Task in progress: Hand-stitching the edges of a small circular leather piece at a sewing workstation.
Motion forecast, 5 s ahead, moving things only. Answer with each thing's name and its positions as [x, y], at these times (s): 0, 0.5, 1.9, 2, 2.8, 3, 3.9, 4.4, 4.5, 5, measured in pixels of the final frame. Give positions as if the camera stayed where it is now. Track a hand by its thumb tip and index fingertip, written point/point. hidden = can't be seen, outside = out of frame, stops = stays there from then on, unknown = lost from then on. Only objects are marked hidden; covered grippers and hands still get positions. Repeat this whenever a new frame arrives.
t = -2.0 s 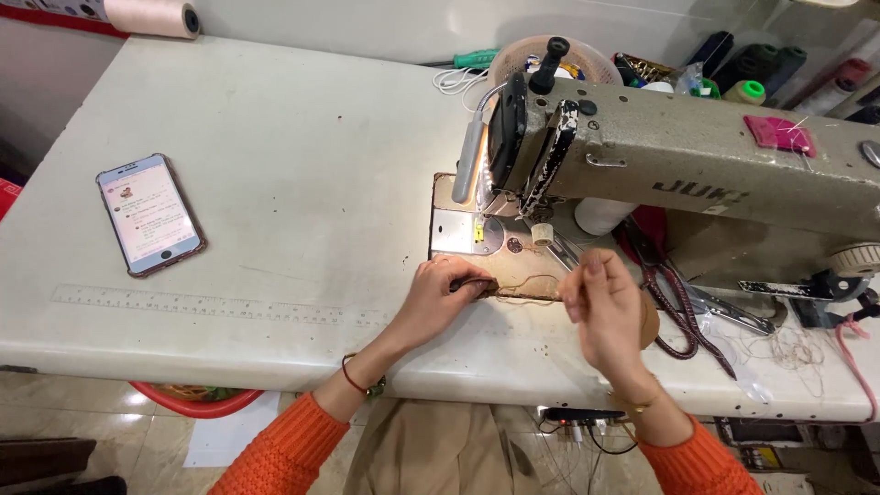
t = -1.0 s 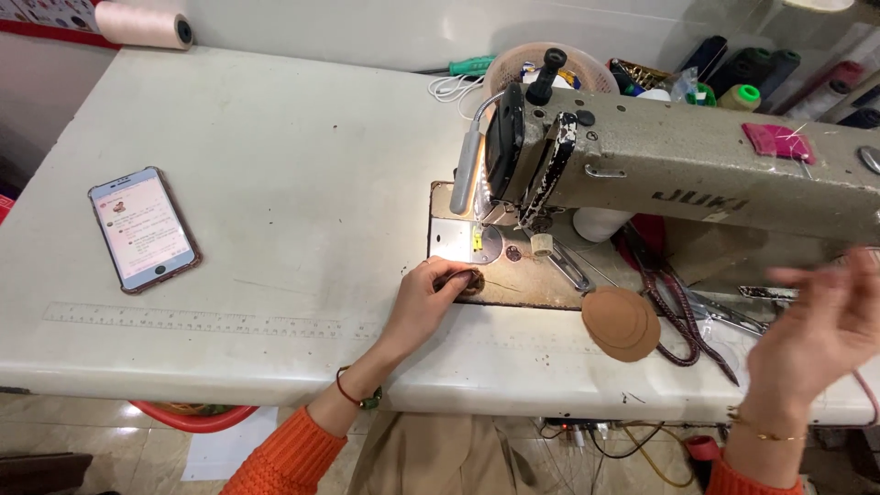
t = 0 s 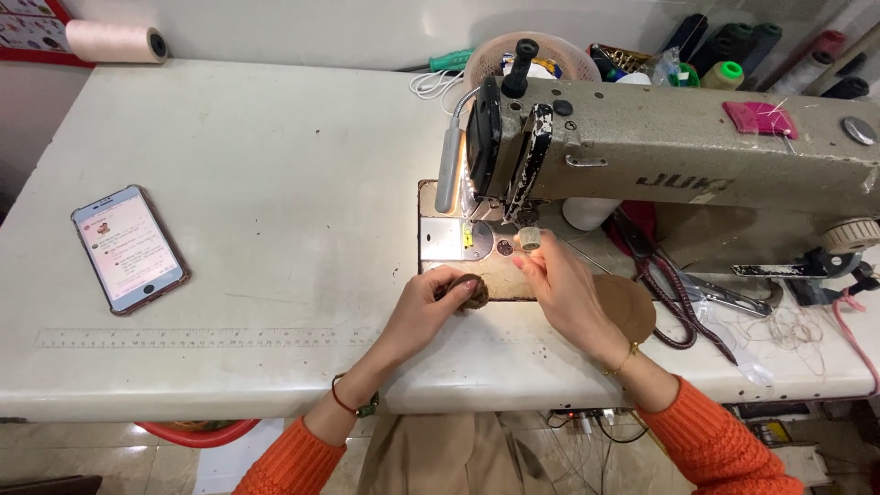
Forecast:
small gathered brown leather piece: [472, 292] [474, 292] [472, 288] [469, 288] [486, 334] [486, 322] [479, 302] [478, 296] stops
hand sewing needle with thread: [516, 246] [490, 286] [510, 282] [507, 287] [545, 249] [555, 246] [512, 299] [487, 287] stops
left hand: [478, 287]/[484, 290] [479, 279]/[485, 287] [478, 286]/[480, 288] [478, 283]/[481, 284] [495, 336]/[496, 341] [493, 327]/[494, 333] [483, 298]/[485, 291] [476, 291]/[475, 282] stops
right hand: [518, 260]/[526, 256] [492, 285]/[488, 289] [519, 287]/[514, 280] [515, 294]/[511, 289] [541, 249]/[542, 254] [557, 246]/[560, 252] [526, 301]/[522, 298] [489, 297]/[472, 278] stops

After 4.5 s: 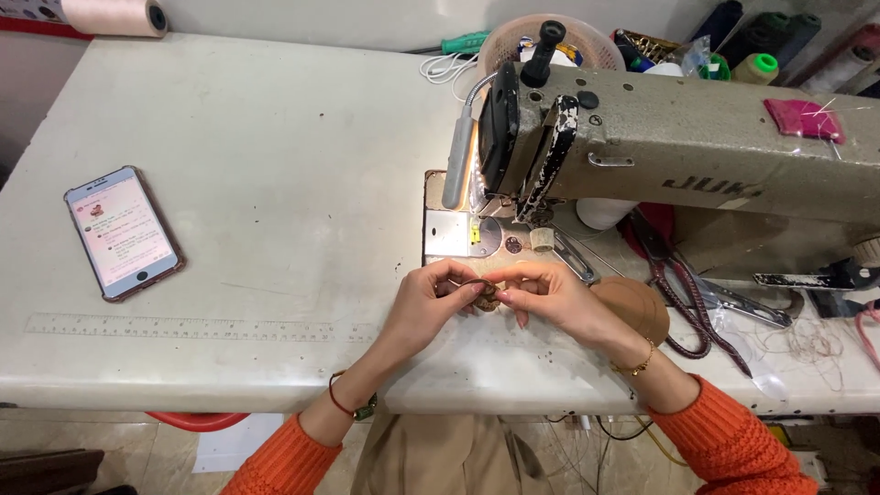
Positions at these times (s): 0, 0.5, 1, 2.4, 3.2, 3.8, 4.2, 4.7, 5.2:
right hand: [499, 296]/[481, 278] [497, 296]/[479, 276] [497, 294]/[481, 275] [502, 293]/[494, 289] [502, 284]/[493, 280] [498, 286]/[489, 276] [498, 283]/[489, 274] [496, 287]/[490, 284] [501, 287]/[492, 285]

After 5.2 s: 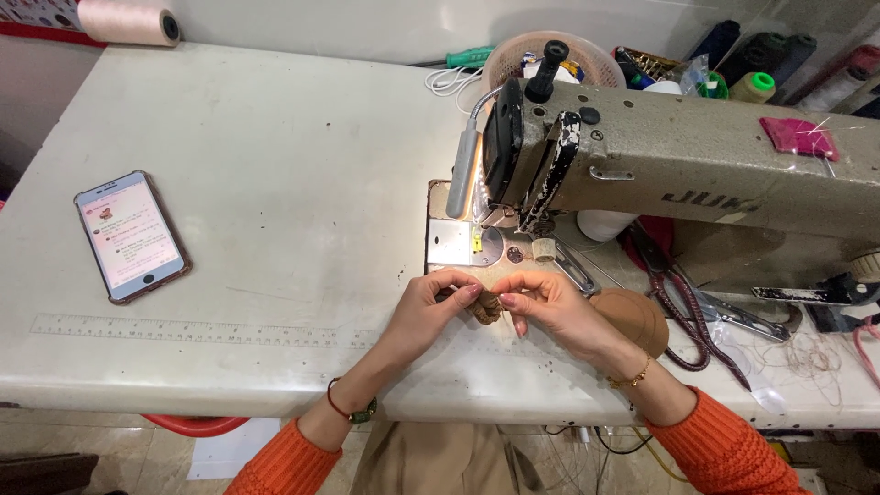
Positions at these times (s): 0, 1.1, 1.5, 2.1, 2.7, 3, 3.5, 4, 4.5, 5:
left hand: [490, 289]/[495, 291] [480, 288]/[486, 280] [480, 288]/[485, 277] [487, 297]/[492, 292] [482, 290]/[489, 285] [481, 288]/[486, 285] [480, 287]/[486, 287] [481, 284]/[485, 285] [483, 289]/[487, 288] [482, 288]/[487, 281]
right hand: [501, 297]/[492, 295] [502, 288]/[486, 279] [502, 286]/[487, 278] [501, 289]/[488, 283] [500, 288]/[495, 281] [501, 287]/[493, 282] [501, 286]/[490, 281] [501, 291]/[493, 284] [499, 290]/[491, 289] [502, 283]/[495, 281]

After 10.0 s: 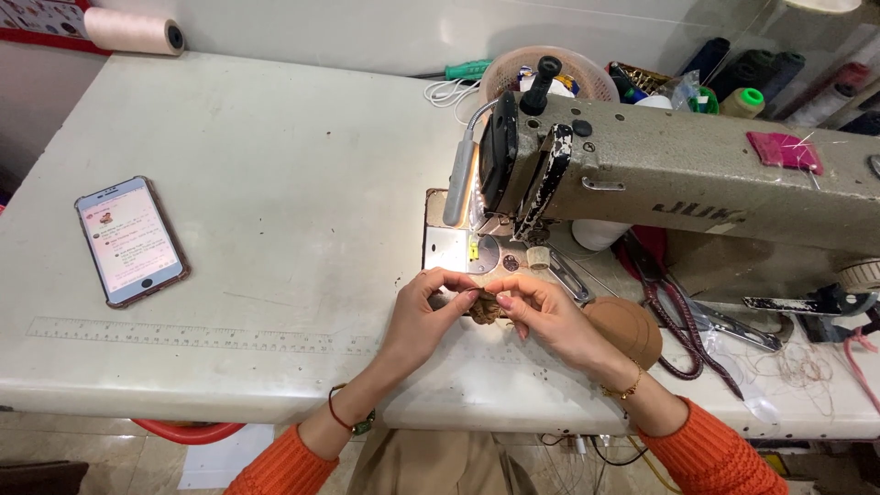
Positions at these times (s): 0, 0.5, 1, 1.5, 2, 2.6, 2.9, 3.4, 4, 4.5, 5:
small gathered brown leather piece: [484, 308] [486, 308] [486, 310] [487, 312] [488, 320] [483, 320] [486, 330] [473, 319] [476, 322] [478, 314] [478, 305]
hand sewing needle with thread: [492, 294] [490, 292] [492, 295] [494, 297] [492, 302] [487, 301] [487, 309] [709, 318] [718, 306] [482, 299] [485, 292]
left hand: [478, 295]/[477, 289] [478, 298]/[478, 284] [479, 294]/[483, 291] [478, 295]/[484, 294] [485, 302]/[489, 300] [481, 301]/[482, 300] [487, 312]/[487, 310] [467, 301]/[469, 309] [475, 303]/[479, 308] [477, 303]/[475, 290] [474, 299]/[477, 294]
right hand: [499, 295]/[482, 288] [496, 295]/[482, 286] [498, 296]/[488, 291] [501, 298]/[490, 299] [494, 301]/[493, 291] [494, 307]/[488, 284] [492, 311]/[487, 309] [802, 319]/[801, 315] [793, 299]/[788, 305] [488, 306]/[482, 299] [491, 300]/[486, 293]

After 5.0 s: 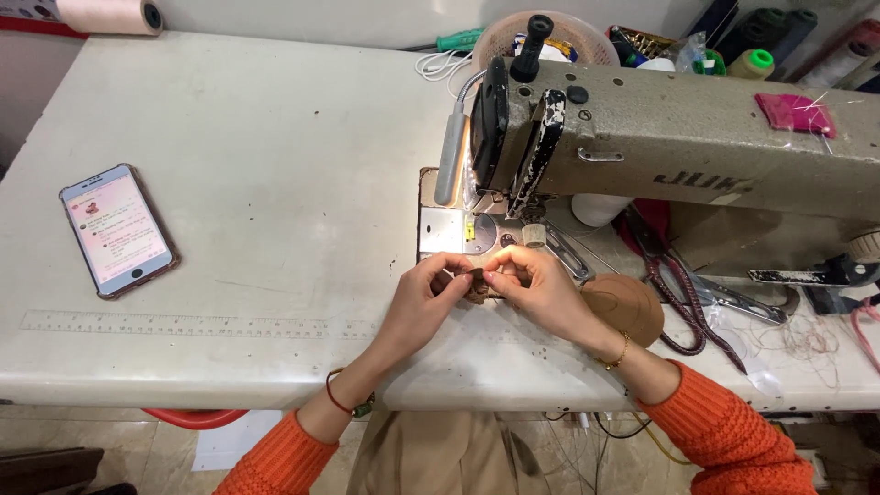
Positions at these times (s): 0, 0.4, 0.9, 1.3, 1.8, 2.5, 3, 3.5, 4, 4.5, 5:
right hand: [489, 279]/[484, 272] [497, 265]/[490, 261] [482, 284]/[469, 257] [482, 284]/[468, 257] [482, 283]/[470, 261] [482, 280]/[474, 270] [484, 280]/[473, 272] [485, 280]/[477, 270] [486, 276]/[472, 262] [483, 276]/[473, 265] [484, 274]/[474, 271]

